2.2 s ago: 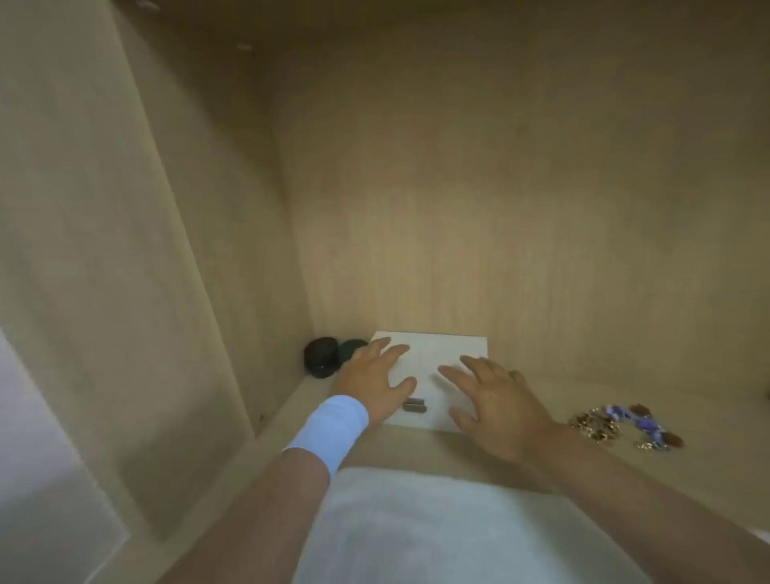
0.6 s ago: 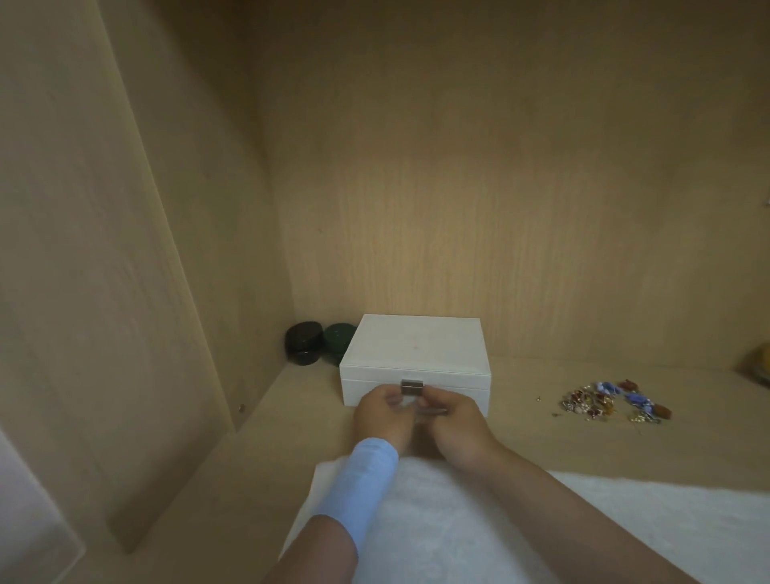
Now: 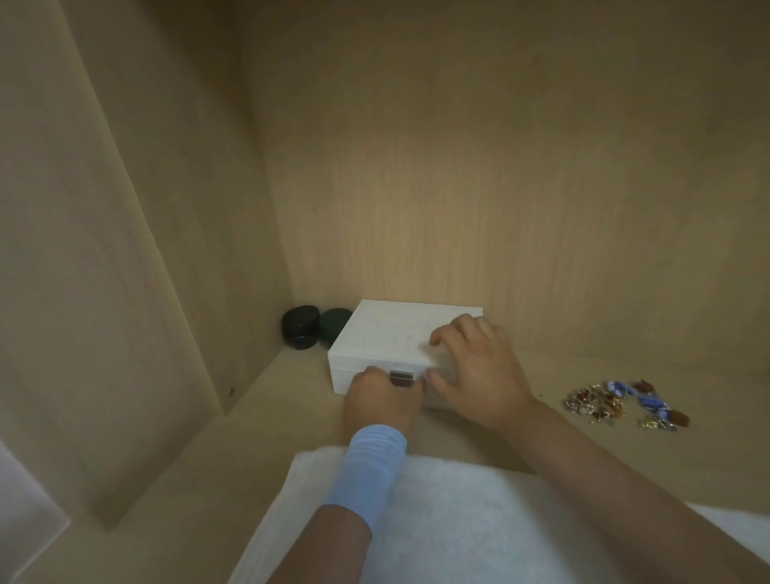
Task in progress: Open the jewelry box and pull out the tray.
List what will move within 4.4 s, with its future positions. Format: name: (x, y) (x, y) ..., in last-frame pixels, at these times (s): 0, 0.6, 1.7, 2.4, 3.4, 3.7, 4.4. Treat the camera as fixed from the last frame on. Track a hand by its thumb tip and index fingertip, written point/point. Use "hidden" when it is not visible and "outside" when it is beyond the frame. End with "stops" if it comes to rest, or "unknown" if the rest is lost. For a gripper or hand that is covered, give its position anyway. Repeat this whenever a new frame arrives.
jewelry organizer tray: hidden (403, 364) (403, 364) (403, 364) (414, 368) (422, 364) (419, 543)
left hand: (420, 372)/(392, 388) (411, 385)/(384, 390) (389, 344)/(366, 282) (371, 305)/(383, 285) (405, 309)/(408, 311) (407, 293)/(416, 299) (403, 428)/(416, 427)
right hand: (433, 373)/(437, 344) (437, 324)/(445, 295) (453, 363)/(478, 320) (458, 315)/(447, 297) (442, 319)/(434, 323) (443, 301)/(427, 304) (441, 434)/(420, 435)

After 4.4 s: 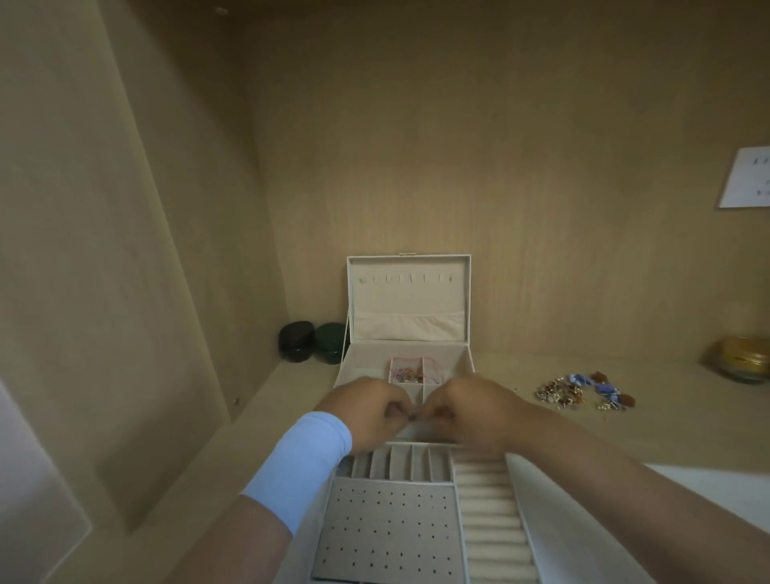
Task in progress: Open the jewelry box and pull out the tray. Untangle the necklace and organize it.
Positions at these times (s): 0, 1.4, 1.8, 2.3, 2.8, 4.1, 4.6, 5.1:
pile of blue and gold jewelry: (585, 391) (585, 391) (585, 391) (585, 391) hidden (572, 382) (567, 378) (550, 373)
tangled metal chain necklaces: (408, 374) (397, 364) (409, 335) (485, 278) (549, 384) (562, 444) stops
pink cord pendant necklace: (419, 372) (403, 366) (421, 323) (498, 273) (561, 378) (592, 442) stops
left hand: (403, 415)/(413, 415) (384, 359)/(401, 357) (420, 351)/(422, 329) (484, 294)/(489, 282) (550, 399)/(555, 390) (552, 392)/(555, 382) (530, 402)/(519, 372) (520, 367)/(529, 363)
right hand: (435, 418)/(417, 422) (406, 379)/(406, 378) (419, 334)/(414, 333) (493, 283)/(495, 277) (573, 394)/(570, 389) (584, 396)/(582, 374) (563, 408)/(553, 396) (564, 368)/(556, 369)

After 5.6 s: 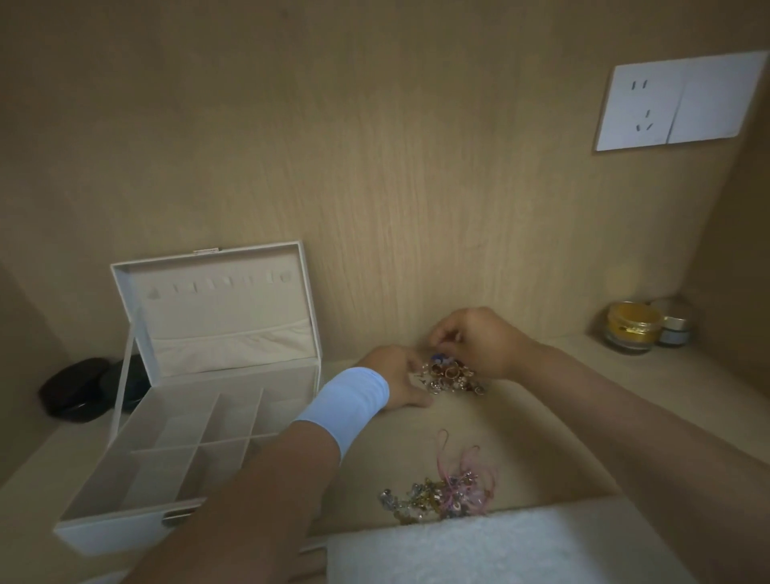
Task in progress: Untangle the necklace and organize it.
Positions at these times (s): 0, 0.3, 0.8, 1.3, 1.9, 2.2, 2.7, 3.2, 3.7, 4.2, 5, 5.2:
jewelry organizer tray: (308, 567) (308, 567) (308, 567) (308, 567) (310, 536) (303, 441) (269, 419) (250, 426) (243, 424) (239, 428) (210, 439) (210, 439)
pink cord pendant necklace: (464, 480) (464, 480) (464, 480) (464, 480) (464, 480) (464, 480) (464, 480) (464, 480) (464, 480) (464, 480) (464, 480) (454, 493)
left hand: (431, 399)/(420, 367) (446, 385)/(439, 358) (418, 397)/(417, 374) (225, 522)/(242, 516) (125, 562)/(162, 536) (92, 464)/(141, 444) (169, 484)/(175, 402) (155, 522)/(169, 412) (154, 481)/(156, 426) (209, 463)/(201, 409) (408, 428)/(420, 416) (431, 439)/(437, 445)
right hand: (442, 351)/(433, 351) (474, 393)/(470, 361) (433, 383)/(428, 388) (284, 546)/(290, 562) (316, 502)/(316, 517) (321, 402)/(322, 425) (292, 368)/(289, 378) (209, 509)/(265, 388) (228, 478)/(245, 406) (208, 510)/(247, 412) (465, 412)/(438, 416) (464, 498)/(443, 480)

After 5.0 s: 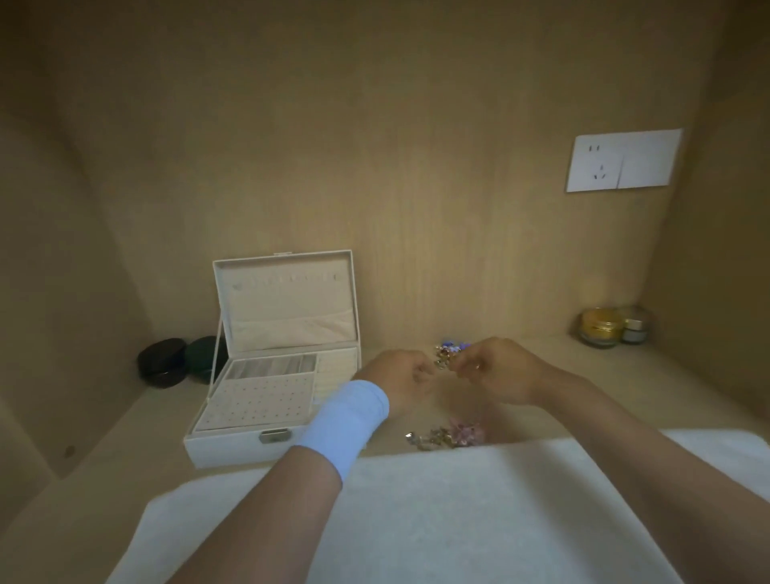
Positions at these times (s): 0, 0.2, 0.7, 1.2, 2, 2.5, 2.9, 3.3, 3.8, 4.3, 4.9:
tangled metal chain necklaces: (433, 438) (433, 438) (433, 438) (433, 438) (433, 438) (440, 417) (445, 428) (437, 415) (447, 403) stops
pink cord pendant necklace: (466, 434) (464, 431) (493, 405) (515, 411) (511, 402) (511, 402) (503, 401) (492, 382) (473, 347) (465, 357) (449, 352)
left hand: (430, 381)/(439, 375) (446, 393)/(450, 399) (440, 400)/(448, 402) (456, 396)/(456, 398) (465, 410)/(462, 399) (445, 397)/(453, 387) (487, 410)/(489, 410) (468, 379)/(474, 380) (468, 340)/(479, 348) (457, 368)/(467, 361) (425, 346)/(441, 347)
right hand: (471, 374)/(451, 378) (471, 433)/(455, 423) (497, 400)/(502, 399) (518, 396)/(508, 404) (479, 404)/(478, 396) (505, 386)/(508, 389) (527, 422)/(524, 405) (510, 377)/(496, 368) (483, 312)/(474, 295) (496, 330)/(474, 330) (453, 348)/(449, 360)

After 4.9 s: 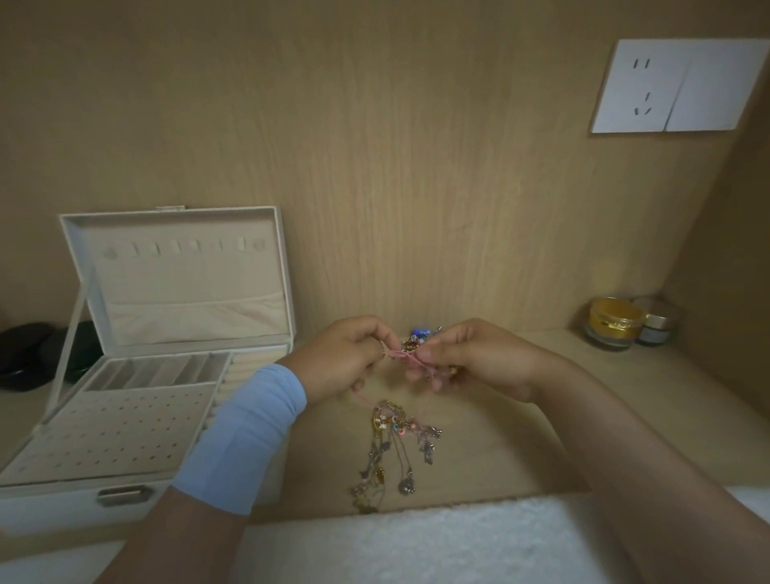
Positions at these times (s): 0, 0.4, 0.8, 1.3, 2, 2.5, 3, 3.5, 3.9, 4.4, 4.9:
tangled metal chain necklaces: (390, 448) (390, 448) (390, 448) (390, 448) (390, 448) (390, 448) (390, 448) (386, 461) (379, 450) (376, 458) (375, 457)
pink cord pendant necklace: (409, 359) (422, 366) (402, 358) (413, 331) (428, 325) (478, 391) (476, 533) (498, 541) stops
left hand: (377, 349)/(397, 353) (389, 333)/(392, 342) (389, 305)/(398, 316) (407, 317)/(404, 311) (406, 331)/(410, 342) (465, 400)/(469, 398) (451, 490)/(473, 483) (394, 420)/(403, 407) (356, 412)/(385, 404) (376, 418)/(384, 424) (381, 423)/(381, 425)
right hand: (415, 354)/(408, 371) (423, 344)/(424, 363) (434, 372)/(440, 388) (428, 296)/(417, 311) (489, 279)/(481, 288) (516, 382)/(517, 395) (525, 549)/(505, 547) (387, 423)/(445, 430) (412, 410)/(435, 417) (400, 417)/(393, 417) (408, 416)/(410, 416)

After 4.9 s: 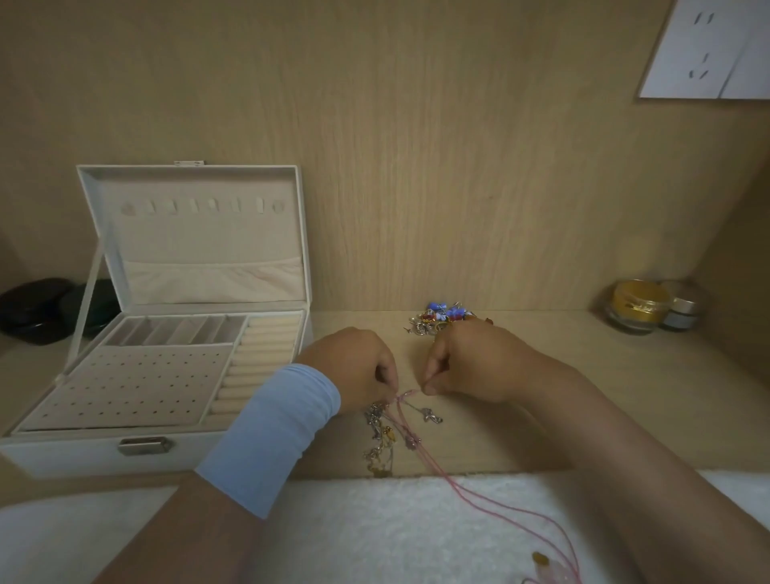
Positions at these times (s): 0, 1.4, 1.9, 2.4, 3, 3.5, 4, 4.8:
pink cord pendant necklace: (508, 509) (508, 509) (494, 505) (491, 505) (484, 500) (480, 498) (503, 502) (508, 501)
left hand: (396, 392)/(397, 395) (388, 385)/(391, 391) (413, 357)/(414, 364) (400, 374)/(404, 378) (364, 364)/(376, 361) (366, 359)/(374, 358) (378, 442)/(379, 405) (404, 392)/(421, 377)
right hand: (424, 387)/(425, 387) (439, 397)/(443, 398) (446, 330)/(443, 339) (471, 347)/(460, 358) (444, 363)/(451, 369) (445, 366)/(431, 370) (479, 434)/(458, 407) (457, 370)/(465, 381)

